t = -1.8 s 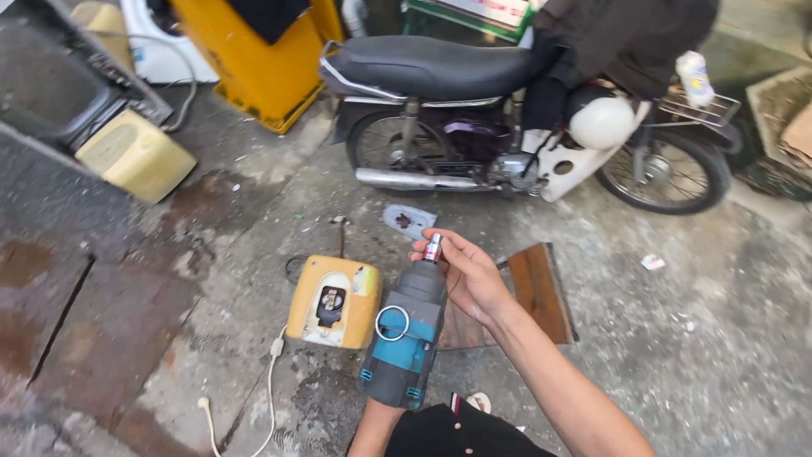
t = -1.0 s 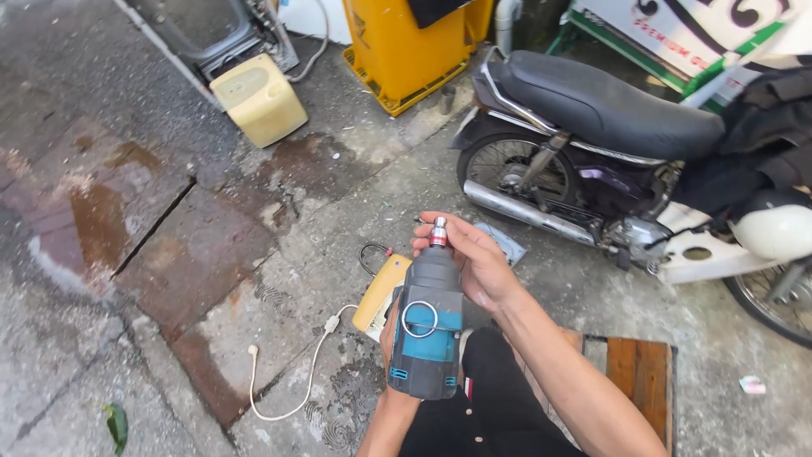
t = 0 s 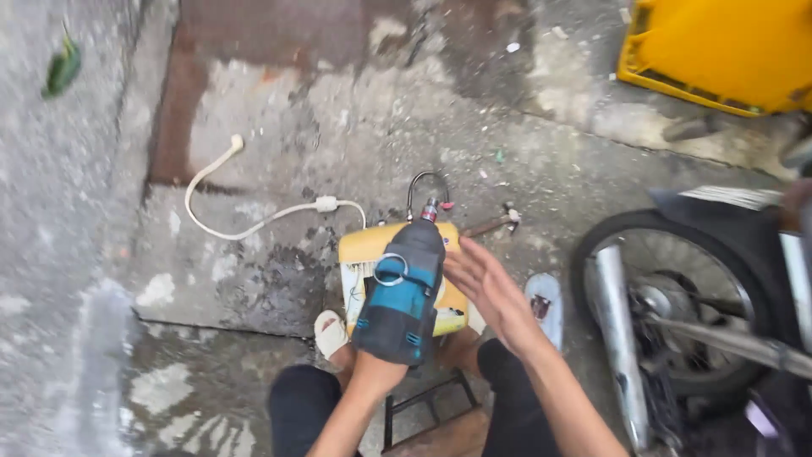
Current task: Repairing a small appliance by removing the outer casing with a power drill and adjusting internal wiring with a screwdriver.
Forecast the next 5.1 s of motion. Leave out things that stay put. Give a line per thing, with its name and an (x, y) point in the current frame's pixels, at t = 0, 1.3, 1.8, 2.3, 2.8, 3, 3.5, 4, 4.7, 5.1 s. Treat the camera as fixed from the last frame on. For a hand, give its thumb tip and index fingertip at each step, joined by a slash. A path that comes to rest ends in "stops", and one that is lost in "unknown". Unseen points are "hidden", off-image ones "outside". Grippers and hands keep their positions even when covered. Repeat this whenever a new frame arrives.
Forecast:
teal cordless impact driver: (401, 289) (449, 310) (441, 294) (426, 293) (426, 290) (426, 290) (424, 289) stops
left hand: (467, 404)/(437, 351) (354, 312)/(359, 288) (382, 319)/(392, 294) (382, 317)/(389, 296) (389, 296)/(387, 285) (389, 294)/(387, 286) (388, 294)/(387, 285) (378, 295)/(384, 292) (389, 296)/(387, 287) (388, 295)/(387, 287)
right hand: (488, 285)/(463, 245) (442, 327)/(448, 326) (439, 315)/(433, 297) (424, 310)/(429, 296) (424, 308)/(429, 294) (423, 309)/(429, 294) (422, 307)/(426, 294) (426, 310)/(429, 292) (428, 305)/(437, 290) (430, 304)/(438, 286)

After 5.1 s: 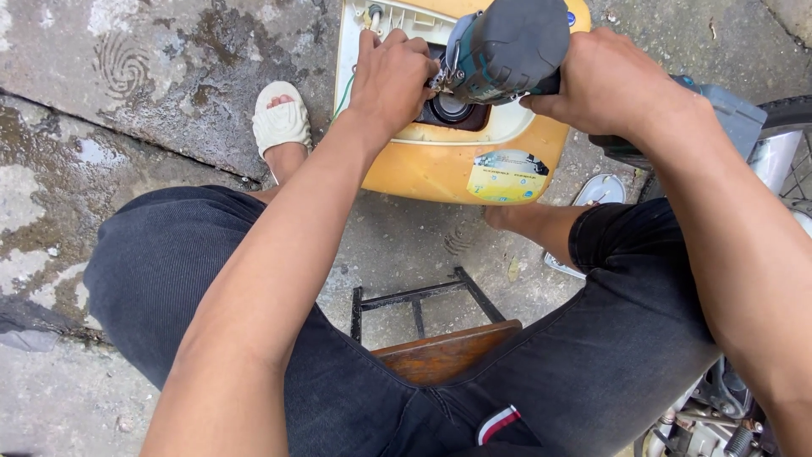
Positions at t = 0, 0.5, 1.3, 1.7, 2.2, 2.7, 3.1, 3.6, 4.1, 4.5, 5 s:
teal cordless impact driver: (523, 61) (526, 58) (520, 59) (522, 59) (516, 54) (518, 62) (519, 70) (515, 69) (510, 78) (552, 97) (639, 161)
right hand: (532, 106)/(557, 74) (532, 106)/(548, 74) (530, 103)/(546, 70) (532, 103)/(544, 65) (538, 97)/(555, 69) (520, 104)/(534, 77) (515, 120)/(526, 84) (516, 118)/(527, 91) (500, 130)/(520, 113) (507, 134)/(529, 146) (575, 156)/(580, 198)

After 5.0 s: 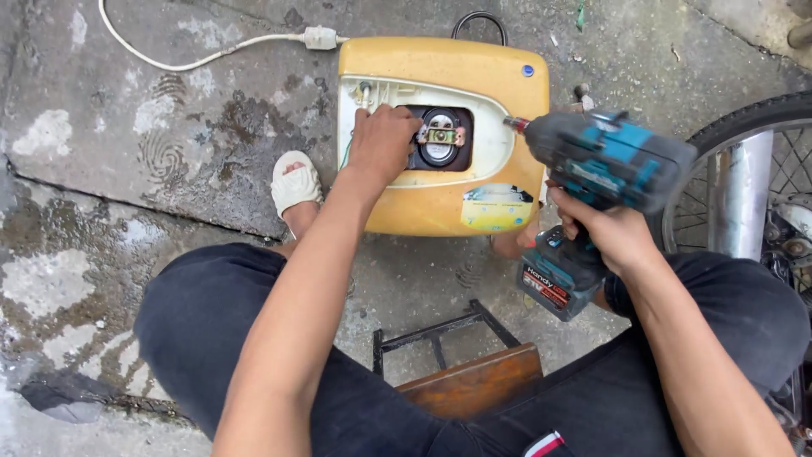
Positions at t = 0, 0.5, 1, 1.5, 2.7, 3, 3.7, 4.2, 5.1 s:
teal cordless impact driver: (596, 178) outside (766, 56) (730, 61) (733, 71) stops
left hand: (409, 144)/(418, 125) (448, 144)/(433, 107) (444, 143)/(441, 108) (437, 143)/(430, 110) (414, 156)/(413, 112) (397, 151)/(399, 125) (417, 152)/(425, 120) (441, 176)/(450, 124) (482, 128)/(500, 74)
right hand: (544, 180)/(557, 217) (750, 92)/(766, 74) (718, 56)/(747, 61) (693, 67)/(684, 82) (734, 27)/(744, 22) (562, 93)/(565, 77) (467, 137)/(477, 128) (667, 118)/(664, 95) (739, 46)/(811, 47)

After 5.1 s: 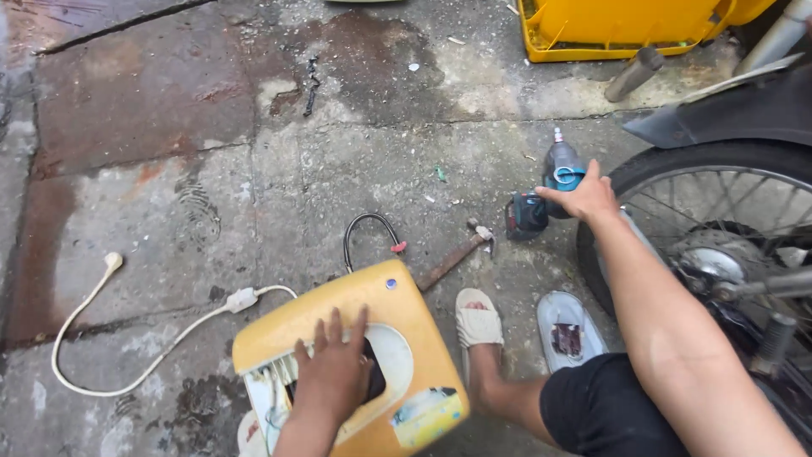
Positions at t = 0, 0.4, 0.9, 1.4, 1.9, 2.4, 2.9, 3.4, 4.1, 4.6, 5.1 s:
teal cordless impact driver: (553, 184) (548, 177) (474, 139) (413, 146) (416, 140) (450, 190) stops
left hand: (370, 364)/(364, 309) (366, 409)/(360, 341) (373, 423)/(358, 356) (366, 404)/(351, 354) (348, 387)/(339, 343) (330, 434)/(321, 380) outside/(338, 420) outside/(333, 422) outside/(335, 421) outside/(338, 419) outside/(334, 416)
right hand: (539, 188)/(595, 158) (536, 175)/(578, 150) (465, 142)/(492, 107) (402, 148)/(416, 106) (409, 144)/(435, 95) (459, 366)/(432, 353) (623, 399)/(610, 383) (606, 446)/(595, 432) (574, 399)/(579, 394) (552, 382)/(550, 377) (576, 382)/(575, 375)

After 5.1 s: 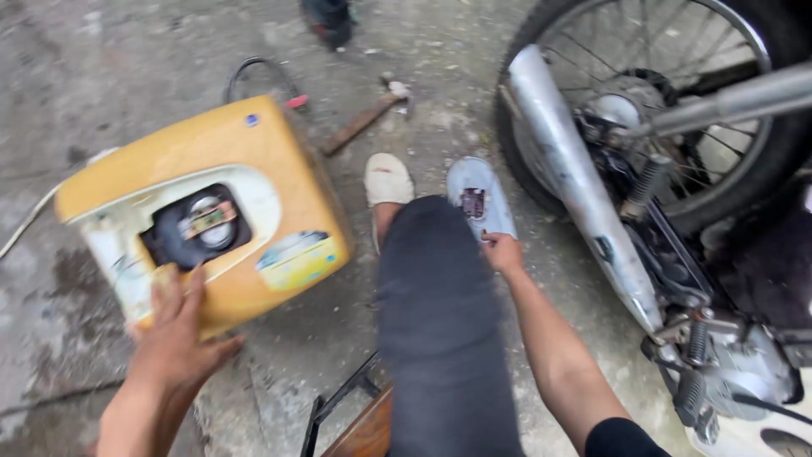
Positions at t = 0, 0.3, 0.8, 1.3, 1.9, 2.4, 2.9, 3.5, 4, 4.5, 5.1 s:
teal cordless impact driver: (330, 19) (330, 19) (330, 19) (330, 19) (330, 19) (330, 19) (330, 19) outside outside outside outside
dark brown thermostat with wires: (472, 203) (472, 203) (476, 195) (521, 145) (136, 209) (17, 256) (250, 259) (265, 248) (233, 244) stops
left hand: (245, 339)/(204, 267) (249, 334)/(201, 267) (255, 341)/(207, 270) (251, 312)/(212, 265) (157, 261)/(151, 189) (24, 245)/(46, 234) (249, 245)/(241, 221) (263, 252)/(244, 225) (63, 159)/(74, 125) (105, 147)/(111, 119) (482, 128)/(484, 78)
right hand: (480, 245)/(481, 239) (470, 222)/(492, 210) (462, 202)/(493, 188) (494, 158)/(527, 127) (134, 224)/(144, 114) (87, 239)/(59, 133) (335, 18)/outside outside outside outside (335, 27)/outside

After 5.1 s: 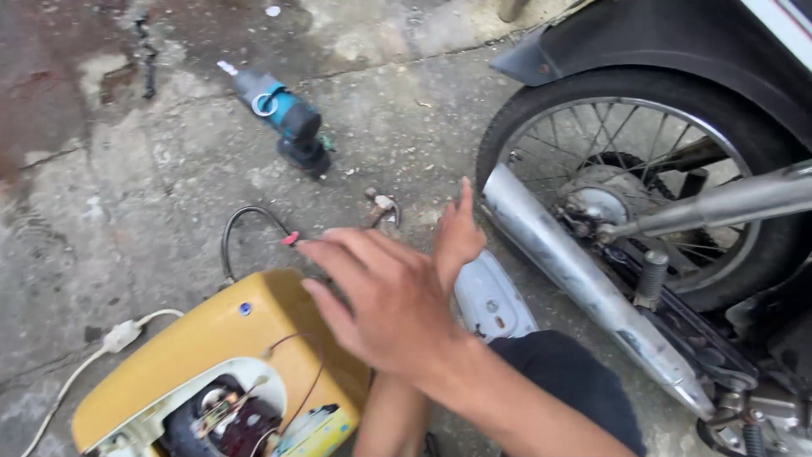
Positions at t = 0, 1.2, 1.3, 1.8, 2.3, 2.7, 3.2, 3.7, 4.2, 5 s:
dark brown thermostat with wires: (247, 425) (247, 425) (247, 425) (247, 425) (247, 425) (247, 425) (247, 425) (247, 425) (256, 430) outside
left hand: (478, 237)/(469, 189) (510, 237)/(489, 206) (511, 240)/(483, 210) (502, 244)/(494, 198) (232, 262)/(237, 267) (98, 417)/(95, 420) outside outside outside/(239, 430) outside
right hand: (312, 285)/(299, 250) (145, 336)/(135, 310) (131, 350)/(119, 321) (41, 433)/(24, 405) (67, 377)/(113, 358) (225, 344)/(241, 338) (252, 304)/(249, 284) (231, 390)/(210, 345) outside outside/(222, 432)

